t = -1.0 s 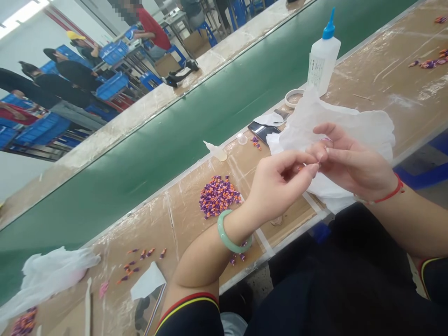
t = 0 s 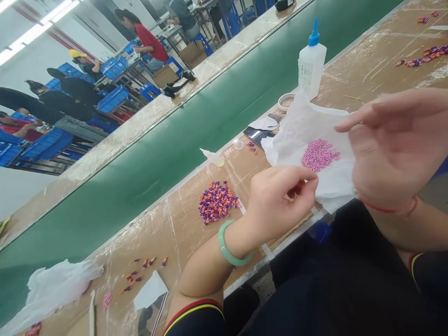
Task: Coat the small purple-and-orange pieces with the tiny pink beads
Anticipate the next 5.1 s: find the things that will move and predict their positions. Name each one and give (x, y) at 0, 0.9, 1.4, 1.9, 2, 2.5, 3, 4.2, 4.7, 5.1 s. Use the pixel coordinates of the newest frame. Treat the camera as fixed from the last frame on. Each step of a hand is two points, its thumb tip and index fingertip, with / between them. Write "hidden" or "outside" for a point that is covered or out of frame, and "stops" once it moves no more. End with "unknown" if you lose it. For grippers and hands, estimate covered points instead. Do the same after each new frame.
small purple-and-orange piece: hidden hidden hidden (285, 200) (283, 200) (277, 204) (281, 207) (287, 220) (257, 221) (243, 218)
left hand: (310, 180)/(314, 187) (293, 192)/(298, 200) (282, 192)/(286, 198) (283, 196)/(286, 202) (282, 196)/(284, 201) (276, 197)/(279, 201) (281, 201)/(281, 205) (287, 224)/(285, 226) (266, 225)/(258, 221) (250, 225)/(247, 219)

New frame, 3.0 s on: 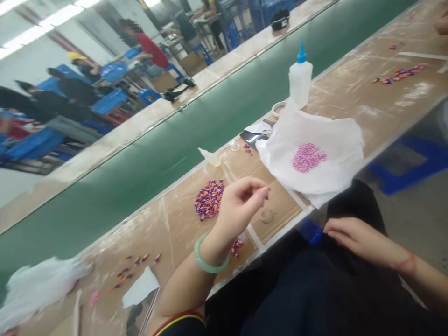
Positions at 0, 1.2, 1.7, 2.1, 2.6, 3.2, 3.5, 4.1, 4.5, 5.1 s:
small purple-and-orange piece: (267, 194) (271, 203) (246, 206) (235, 210) (230, 212) (228, 212) (218, 225) (210, 243) (205, 247) (207, 250)
left hand: (267, 188)/(267, 193) (271, 205)/(271, 210) (253, 207)/(248, 207) (241, 215)/(239, 211) (234, 215)/(233, 212) (231, 215)/(231, 212) (220, 230)/(223, 223) (211, 253)/(210, 241) (207, 257)/(203, 247) (209, 261)/(205, 252)
right hand: (327, 234)/(323, 240) (276, 204)/(282, 210) (276, 211)/(282, 215) (273, 211)/(277, 214) (271, 212)/(274, 213) (262, 213)/(271, 214) (244, 219)/(258, 220) (229, 236)/(233, 244) (222, 243)/(226, 254) (229, 238)/(229, 255)

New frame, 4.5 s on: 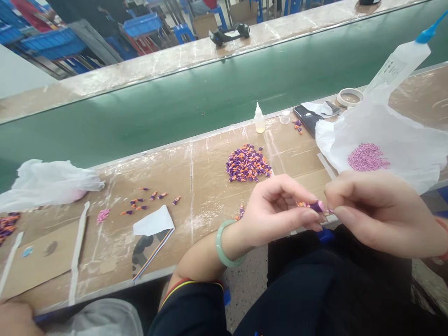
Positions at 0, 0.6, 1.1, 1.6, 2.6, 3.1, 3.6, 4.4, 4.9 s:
small purple-and-orange piece: (314, 206) (318, 211) (316, 207) (316, 206) (315, 194) hidden hidden hidden hidden
left hand: (319, 218)/(313, 205) (324, 223)/(312, 211) (323, 222)/(313, 216) (327, 216)/(311, 211) (324, 195)/(308, 198) unknown
right hand: (328, 209)/(344, 224) (334, 207)/(347, 226) (340, 205)/(344, 223) (332, 205)/(340, 222) (329, 197)/(334, 206) (342, 185)/(350, 185) (394, 167)/(390, 176) (363, 175)/(367, 179) (379, 180)/(383, 186)

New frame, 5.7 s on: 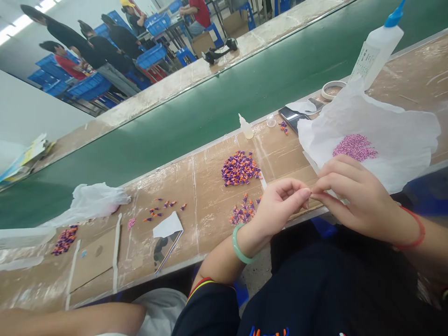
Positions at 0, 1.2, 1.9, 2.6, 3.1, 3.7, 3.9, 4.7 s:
small purple-and-orange piece: hidden hidden hidden hidden hidden hidden (239, 178) (251, 188)
tiny pink bead: (311, 193) (303, 189) (323, 181) (327, 177) (326, 179) (329, 179) (331, 179) (300, 190)
left hand: (315, 191)/(307, 200) (298, 183)/(299, 196) (246, 182)/(246, 186) (249, 183)/(244, 185) (249, 188)/(245, 186) (245, 190)/(244, 189) (241, 183)/(238, 186) (251, 190)/(245, 188)
right hand: (314, 188)/(320, 199) (302, 189)/(311, 195) (322, 178)/(331, 187) (324, 178)/(332, 183) (324, 178)/(332, 184) (327, 180)/(336, 184) (326, 180)/(333, 184) (300, 193)/(312, 193)

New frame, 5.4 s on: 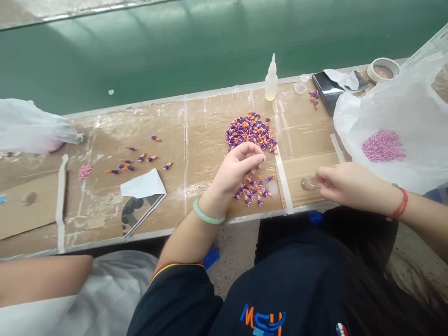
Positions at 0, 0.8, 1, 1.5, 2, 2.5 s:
small purple-and-orange piece: (263, 159) (266, 160) (287, 181) (350, 225) (363, 228) (364, 229)
tiny pink bead: (316, 178) (323, 178) (345, 191) (365, 226) (372, 229) (374, 230)
left hand: (267, 159)/(259, 159) (269, 161)/(261, 160) (292, 187)/(282, 181) (353, 237)/(343, 223) (367, 242)/(351, 229) (379, 246)/(345, 228)
right hand: (324, 185)/(332, 186) (334, 183)/(345, 186) (342, 188)/(356, 198) (362, 223)/(379, 235) (367, 223)/(382, 237) (373, 225)/(391, 243)

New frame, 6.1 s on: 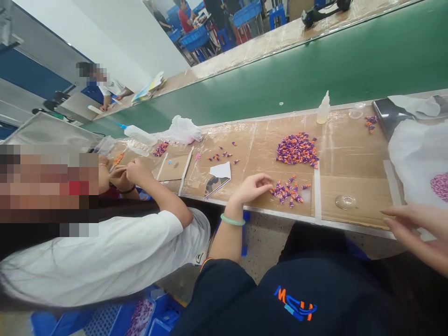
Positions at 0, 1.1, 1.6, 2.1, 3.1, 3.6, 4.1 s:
left hand: (272, 186)/(272, 183) (275, 169)/(272, 168) (291, 183)/(282, 185) (303, 205)/(291, 204) (443, 228)/(427, 231) outside/(432, 231) (440, 228)/(414, 229)

